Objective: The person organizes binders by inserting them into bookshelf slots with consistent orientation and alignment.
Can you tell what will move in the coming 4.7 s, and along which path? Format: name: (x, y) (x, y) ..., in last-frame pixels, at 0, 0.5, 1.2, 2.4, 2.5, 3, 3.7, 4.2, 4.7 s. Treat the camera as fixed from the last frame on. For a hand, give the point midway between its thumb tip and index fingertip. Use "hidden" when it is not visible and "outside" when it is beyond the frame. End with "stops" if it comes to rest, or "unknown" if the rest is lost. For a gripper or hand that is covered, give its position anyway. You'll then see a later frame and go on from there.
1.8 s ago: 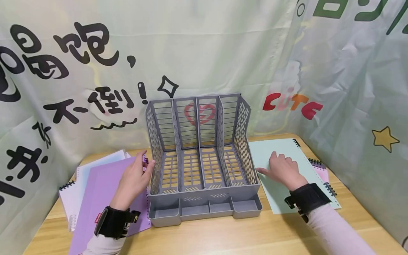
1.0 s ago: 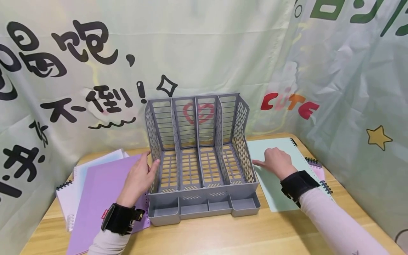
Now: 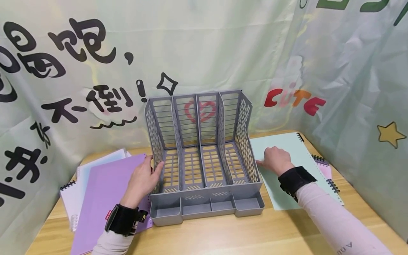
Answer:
mint green spiral notebook: (295, 169) (295, 168) (295, 168) (288, 170) (290, 171) (299, 166) (307, 161) (312, 156) (309, 144)
left hand: (160, 159) (160, 160) (160, 160) (159, 160) (158, 161) (157, 162) (159, 167) stops
right hand: (267, 164) (266, 164) (266, 163) (274, 155) (276, 154) (290, 150) (305, 145) (310, 143) (315, 143)

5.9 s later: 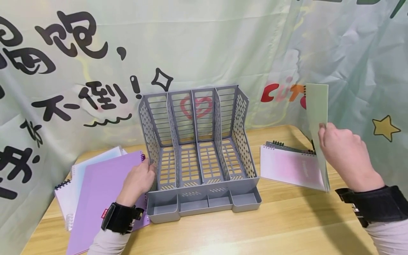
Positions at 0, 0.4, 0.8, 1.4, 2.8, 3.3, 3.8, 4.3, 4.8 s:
mint green spiral notebook: (317, 131) (318, 129) (322, 127) (326, 123) (327, 115) (324, 114) (325, 110) (323, 105) (324, 102)
right hand: (332, 135) (337, 134) (344, 132) (350, 129) (352, 131) (349, 135) (351, 137) stops

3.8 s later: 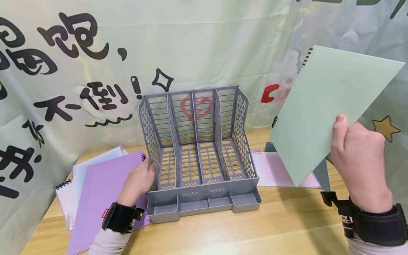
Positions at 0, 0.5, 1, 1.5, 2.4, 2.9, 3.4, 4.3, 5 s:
mint green spiral notebook: (324, 110) (323, 106) (323, 102) (322, 99) (316, 99) (309, 102) (295, 104) (273, 107) (264, 111)
right hand: (350, 137) (351, 136) (353, 137) (356, 139) (354, 144) (345, 147) (321, 138) (294, 129) (283, 129)

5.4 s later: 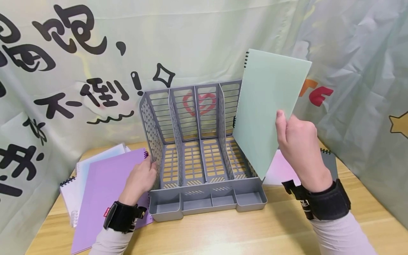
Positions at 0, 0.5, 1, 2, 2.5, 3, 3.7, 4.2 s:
mint green spiral notebook: (267, 109) (263, 108) (265, 108) (261, 111) (260, 113) (258, 116) stops
right hand: (288, 128) (282, 127) (283, 128) (279, 132) (278, 136) (276, 139) (271, 137) (274, 141)

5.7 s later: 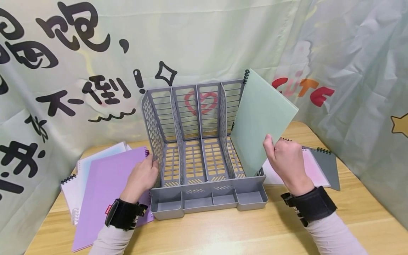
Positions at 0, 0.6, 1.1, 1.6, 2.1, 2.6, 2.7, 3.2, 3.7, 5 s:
left hand: (159, 161) (158, 160) (159, 161) (159, 160) (159, 161) (159, 161) (159, 161) (156, 156) (157, 155) (148, 156)

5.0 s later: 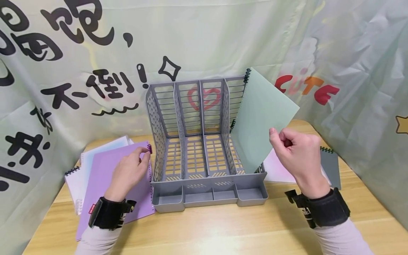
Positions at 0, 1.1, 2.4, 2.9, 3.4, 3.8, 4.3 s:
left hand: (150, 151) (122, 161) (94, 176) (91, 178) stops
right hand: (283, 142) (237, 162) (168, 200) (148, 214) (138, 219) (132, 223) (131, 223)

